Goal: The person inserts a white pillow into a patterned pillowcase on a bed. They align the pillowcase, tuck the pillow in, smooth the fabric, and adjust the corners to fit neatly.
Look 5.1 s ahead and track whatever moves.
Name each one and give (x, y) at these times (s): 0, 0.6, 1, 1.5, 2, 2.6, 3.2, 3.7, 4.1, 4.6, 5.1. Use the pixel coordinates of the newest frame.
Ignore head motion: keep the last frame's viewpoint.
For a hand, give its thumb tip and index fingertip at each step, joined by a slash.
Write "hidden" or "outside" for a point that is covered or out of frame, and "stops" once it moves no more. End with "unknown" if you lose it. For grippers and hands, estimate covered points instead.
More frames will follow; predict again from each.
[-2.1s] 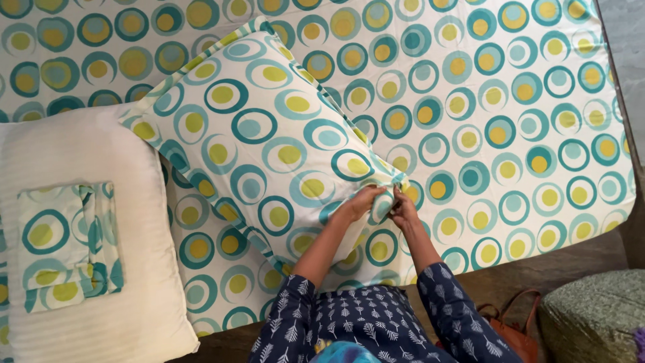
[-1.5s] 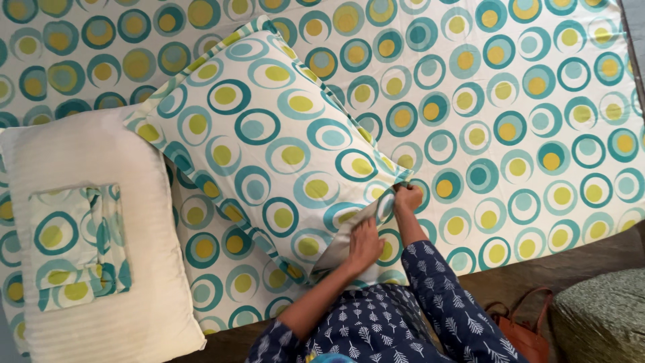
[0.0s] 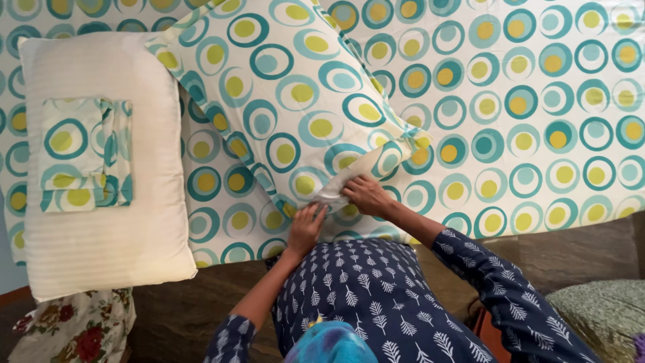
left hand: (321, 222)/(323, 205) (332, 205)/(329, 203) (313, 195)/(310, 198) (347, 207)/(355, 195) (338, 202)/(344, 191) (279, 218)/(245, 213) (290, 198)/(266, 201) (299, 209)/(282, 207) (308, 218)/(314, 217) (294, 206)/(301, 200) (276, 206)/(283, 200)
right hand: (351, 199)/(345, 192) (341, 195)/(343, 188) (324, 186)/(327, 180) (350, 165)/(341, 158) (365, 188)/(361, 188) (369, 158)/(394, 133) (365, 161)/(388, 158) (301, 186)/(307, 177) (301, 183)/(310, 181) (290, 194)/(288, 174) (292, 165)/(294, 157)

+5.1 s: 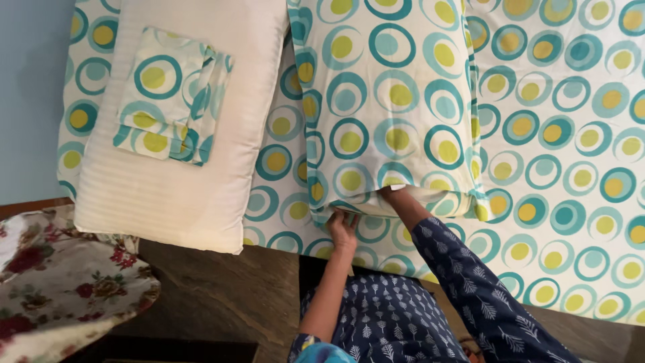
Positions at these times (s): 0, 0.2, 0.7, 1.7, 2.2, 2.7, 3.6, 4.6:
pillow in circle-patterned pillowcase: (389, 87) (388, 86) (383, 87) (387, 76) (384, 80) (381, 73) (377, 71) (386, 109)
left hand: (334, 206)/(340, 200) (336, 207)/(337, 202) (341, 206)/(343, 203) (340, 215)/(343, 237) (330, 216)/(328, 212) (389, 200)/(391, 203) (402, 213)/(395, 216) (383, 203)/(382, 196)
right hand: (364, 170)/(366, 162) (357, 188)/(355, 180) (354, 176)/(353, 168) (356, 154)/(355, 147) (353, 185)/(348, 177) (379, 174)/(389, 172) (381, 171)/(384, 165) (430, 195)/(438, 180)

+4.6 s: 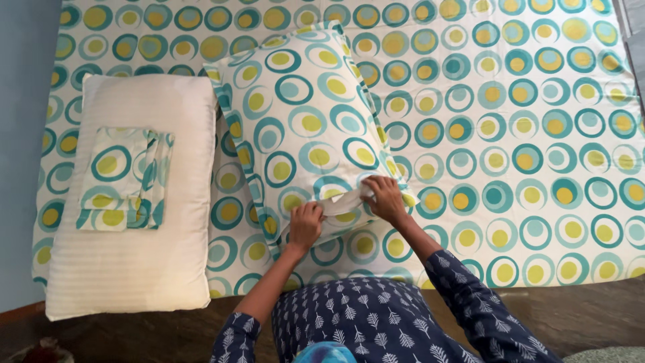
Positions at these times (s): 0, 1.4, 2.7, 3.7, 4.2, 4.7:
pillow in circle-patterned pillowcase: (302, 133) (300, 149) (304, 169) (306, 179) (313, 166) (313, 172)
left hand: (326, 215)/(322, 208) (267, 233)/(263, 234) (294, 134)/(277, 119) (296, 130)/(282, 111) (267, 196)/(249, 191) (268, 222)/(266, 227)
right hand: (362, 196)/(364, 181) (397, 192)/(396, 193) (312, 129)/(327, 110) (302, 120)/(316, 98) (368, 159)/(382, 147) (379, 178)/(375, 180)

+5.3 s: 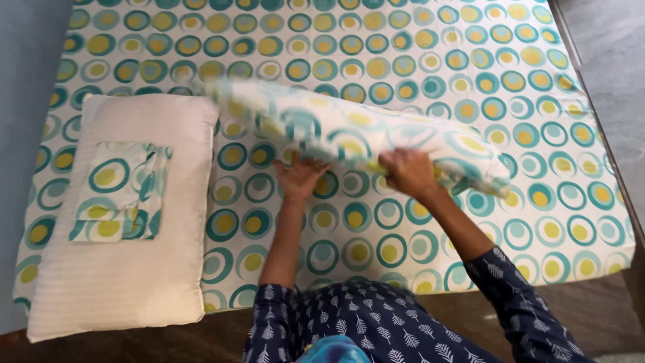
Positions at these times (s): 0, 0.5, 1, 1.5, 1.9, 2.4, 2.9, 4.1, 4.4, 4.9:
pillow in circle-patterned pillowcase: (358, 131) (350, 182) (351, 196) (346, 187) (352, 199) (350, 199) (347, 191) (349, 198) (346, 203) (346, 195)
left hand: (277, 162)/(302, 148) (224, 219)/(237, 207) (325, 197)/(312, 181) (329, 177)/(319, 163) (317, 148)/(307, 135) (250, 177)/(246, 193) (242, 205)/(244, 217) (301, 203)/(280, 191) (299, 208)/(279, 196) (336, 204)/(329, 186)
right hand: (389, 173)/(390, 165) (383, 247)/(383, 245) (353, 205)/(367, 182) (336, 176)/(349, 158) (337, 157)/(345, 144) (412, 162)/(428, 154) (445, 212)/(454, 224) (374, 194)/(398, 178) (372, 198)/(395, 182) (341, 199)/(354, 180)

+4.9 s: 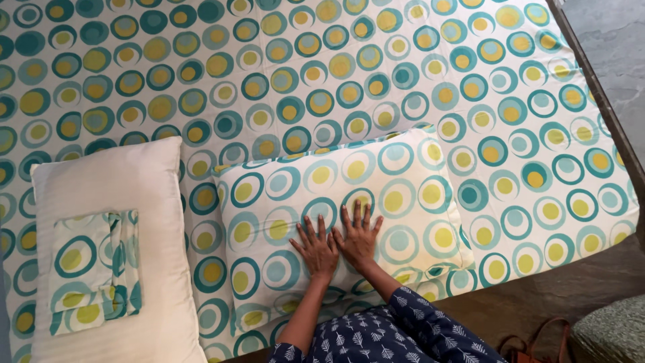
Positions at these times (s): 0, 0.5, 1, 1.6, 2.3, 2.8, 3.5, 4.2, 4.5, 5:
left hand: (331, 234)/(319, 216) (332, 237)/(322, 217) (263, 257)/(237, 254) (277, 248)/(254, 240) (266, 188)/(245, 183) (262, 191)/(241, 182) (265, 267)/(240, 266) (330, 265)/(300, 247) (286, 268)/(263, 252) (236, 229)/(239, 229)
right hand: (334, 230)/(345, 207) (335, 231)/(344, 207) (400, 237)/(423, 218) (383, 225)/(403, 208) (393, 154)/(412, 143) (396, 157)/(414, 146) (408, 226)/(434, 217) (368, 243)/(396, 226) (403, 245)/(418, 226) (454, 201)/(449, 201)

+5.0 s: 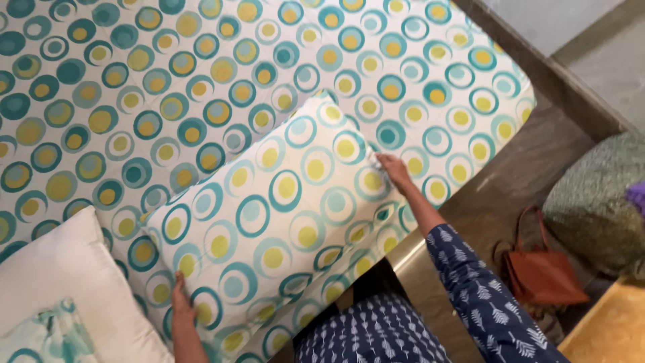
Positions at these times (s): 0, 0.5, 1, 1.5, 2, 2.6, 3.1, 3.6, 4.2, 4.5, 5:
pillow in circle-patterned pillowcase: (272, 217) (311, 219) (387, 180) (382, 130) (401, 133) (406, 139) (416, 140) (405, 90) stops
left hand: (177, 264)/(186, 263) (208, 279)/(203, 280) (282, 217)/(274, 213) (295, 159)/(271, 148) (354, 171)/(312, 165) (359, 175)/(319, 168) (363, 224)/(341, 205) (316, 308)/(296, 296) (244, 328)/(240, 321) (150, 355)/(142, 353) (121, 333)/(91, 333)
right hand: (377, 155)/(375, 157) (398, 155)/(399, 155) (486, 154)/(482, 149) (481, 127)/(483, 119) (454, 142)/(471, 121) (457, 143)/(473, 123) (444, 154)/(462, 138) (349, 249)/(349, 239) (265, 300)/(266, 290) (221, 308)/(223, 302) (154, 317)/(157, 307)

